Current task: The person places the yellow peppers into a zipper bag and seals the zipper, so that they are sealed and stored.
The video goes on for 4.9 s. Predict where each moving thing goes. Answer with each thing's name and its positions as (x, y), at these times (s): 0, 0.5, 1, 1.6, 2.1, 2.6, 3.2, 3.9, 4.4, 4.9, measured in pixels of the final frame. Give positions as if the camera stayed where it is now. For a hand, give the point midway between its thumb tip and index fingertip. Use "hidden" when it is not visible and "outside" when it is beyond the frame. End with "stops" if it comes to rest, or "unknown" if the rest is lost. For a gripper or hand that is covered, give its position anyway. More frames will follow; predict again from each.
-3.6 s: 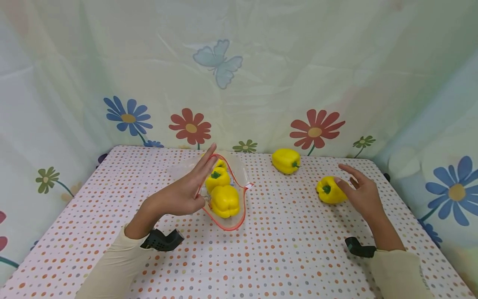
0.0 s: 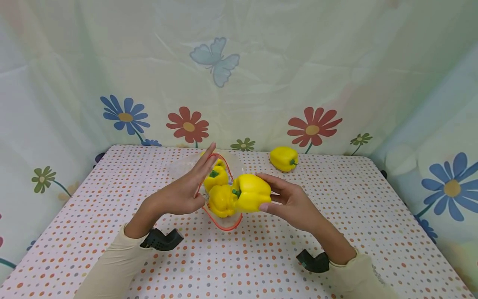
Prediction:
yellow bell pepper: (252, 193) (237, 198) (227, 201) (224, 198) (225, 192) (226, 185) (214, 188) (208, 190) stops
right hand: (269, 191) (254, 195) (244, 196) (239, 194) (240, 186) (242, 180) (245, 180) (248, 187) (250, 192) (257, 189)

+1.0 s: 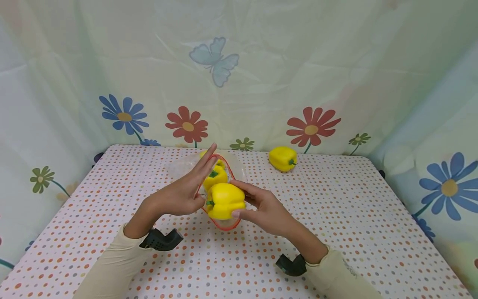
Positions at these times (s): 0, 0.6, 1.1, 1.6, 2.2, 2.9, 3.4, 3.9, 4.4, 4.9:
yellow bell pepper: (226, 201) (223, 198) (224, 191) (225, 185) (213, 188) (208, 190) stops
right hand: (243, 196) (238, 193) (239, 186) (241, 180) (244, 180) (247, 187) (249, 192) (256, 189) (269, 177) (292, 157)

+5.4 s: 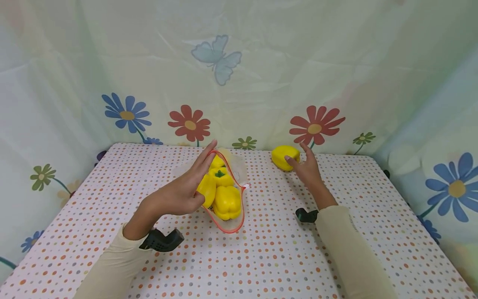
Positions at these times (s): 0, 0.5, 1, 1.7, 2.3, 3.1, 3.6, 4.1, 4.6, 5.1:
yellow bell pepper: (285, 158) (285, 157) (284, 156) (272, 156) (264, 165) (240, 187) (229, 195) (228, 190) (227, 192) (227, 185)
right hand: (305, 149) (303, 152) (302, 150) (294, 153) (289, 162) (264, 184) (253, 190) (251, 191) (251, 192) (246, 188)

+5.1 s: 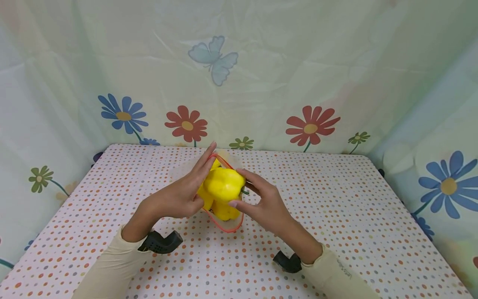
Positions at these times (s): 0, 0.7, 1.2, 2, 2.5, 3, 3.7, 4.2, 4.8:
yellow bell pepper: (224, 185) (219, 184) (220, 186) (222, 205) (221, 214) (218, 192) (218, 185) (218, 185) (214, 181)
right hand: (243, 188) (237, 189) (242, 188) (253, 186) (238, 221) (236, 197) (242, 194) (253, 190) (260, 183)

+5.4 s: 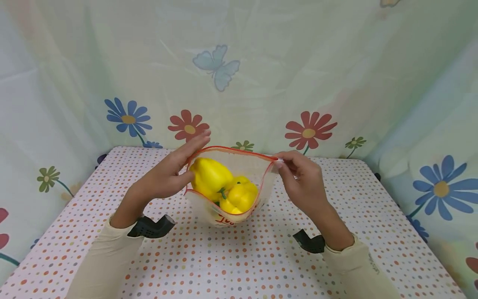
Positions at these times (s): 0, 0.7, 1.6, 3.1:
clear Toy Story zipper bag: (228, 187) (238, 192) (234, 195) hidden
yellow bell pepper: (211, 177) (223, 191) (220, 165) hidden
left hand: (214, 157) (219, 195) (203, 155) unknown
right hand: (284, 163) (287, 155) (303, 151) unknown

